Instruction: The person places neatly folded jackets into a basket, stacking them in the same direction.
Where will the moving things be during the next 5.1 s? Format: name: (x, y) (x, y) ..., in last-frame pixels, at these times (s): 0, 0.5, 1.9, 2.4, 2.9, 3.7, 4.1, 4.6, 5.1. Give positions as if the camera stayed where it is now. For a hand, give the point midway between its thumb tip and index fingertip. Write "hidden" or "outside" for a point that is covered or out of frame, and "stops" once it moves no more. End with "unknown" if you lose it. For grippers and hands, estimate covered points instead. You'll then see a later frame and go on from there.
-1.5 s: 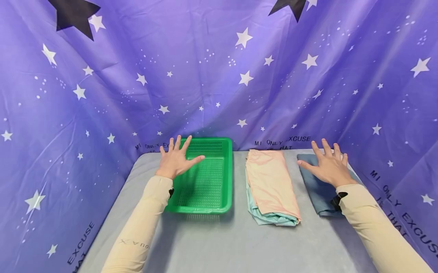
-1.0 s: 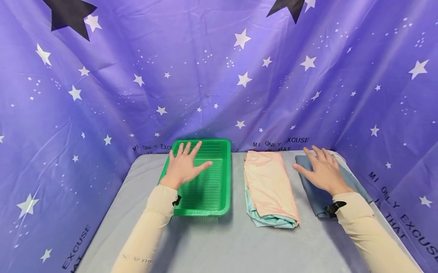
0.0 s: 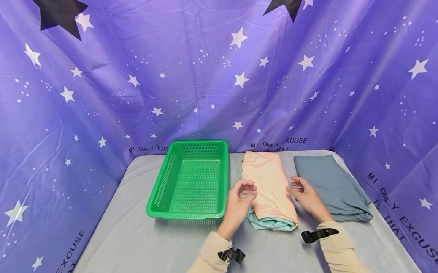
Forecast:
folded pink and mint jacket: (268, 189) (268, 189) (268, 189) (269, 191) (270, 192) (271, 190) (267, 186) (260, 183) (249, 178)
left hand: (259, 189) (251, 187) (261, 188) (262, 189) (263, 187) (263, 183) (258, 178) (250, 173) (240, 167)
right hand: (293, 183) (291, 185) (284, 188) (286, 188) (286, 186) (287, 182) (284, 178) (275, 174) (264, 170)

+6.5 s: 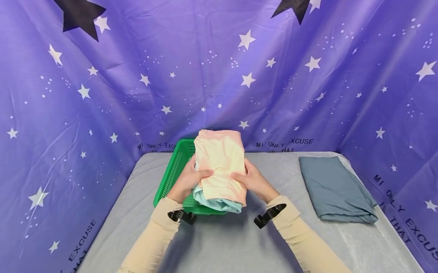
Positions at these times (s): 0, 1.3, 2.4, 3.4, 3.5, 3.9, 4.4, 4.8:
folded pink and mint jacket: (220, 169) (206, 172) (204, 178) stops
left hand: (212, 160) (199, 160) (192, 164) (200, 174) (199, 174) (197, 176) (197, 176) (201, 165)
right hand: (235, 165) (221, 166) (222, 170) (217, 189) (217, 192) (222, 201) (225, 202) (225, 184)

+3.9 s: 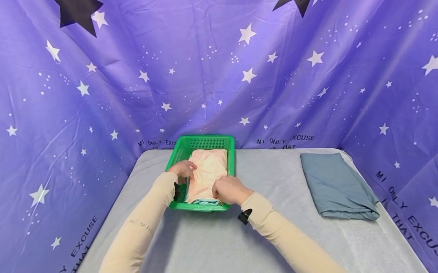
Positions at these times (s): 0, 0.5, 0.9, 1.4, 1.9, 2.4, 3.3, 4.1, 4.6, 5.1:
left hand: (198, 174) (198, 174) (202, 162) (236, 155) (274, 177) (298, 191) (319, 195) (320, 191) (318, 190) (316, 192)
right hand: (222, 198) (225, 199) (226, 182) (283, 168) (335, 175) (365, 188) (377, 192) (364, 195) (352, 195) (352, 195)

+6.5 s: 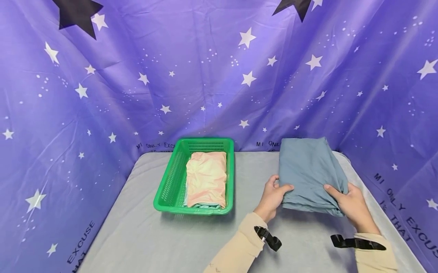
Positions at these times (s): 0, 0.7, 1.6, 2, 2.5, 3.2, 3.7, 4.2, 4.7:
folded blue-gray jacket: (311, 174) (291, 168) (268, 165) (257, 166) (241, 172) (223, 169) (215, 167) (212, 166) (210, 165)
left hand: (295, 183) (276, 177) (251, 173) (239, 173) (224, 180) (207, 178) (200, 174) (194, 169) (193, 168)
right hand: (331, 185) (312, 177) (289, 176) (276, 178) (261, 184) (243, 181) (235, 175) (230, 172) (227, 171)

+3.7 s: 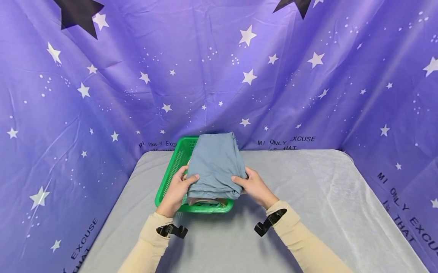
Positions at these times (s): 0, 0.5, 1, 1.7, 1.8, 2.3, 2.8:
folded blue-gray jacket: (216, 166) (212, 165) (210, 164) (208, 168) (208, 168) (207, 171) (206, 173)
left hand: (200, 173) (195, 168) (194, 167) (193, 169) (192, 169) (194, 172) (196, 175)
right hand: (235, 174) (230, 171) (228, 170) (227, 172) (227, 171) (228, 173) (225, 182)

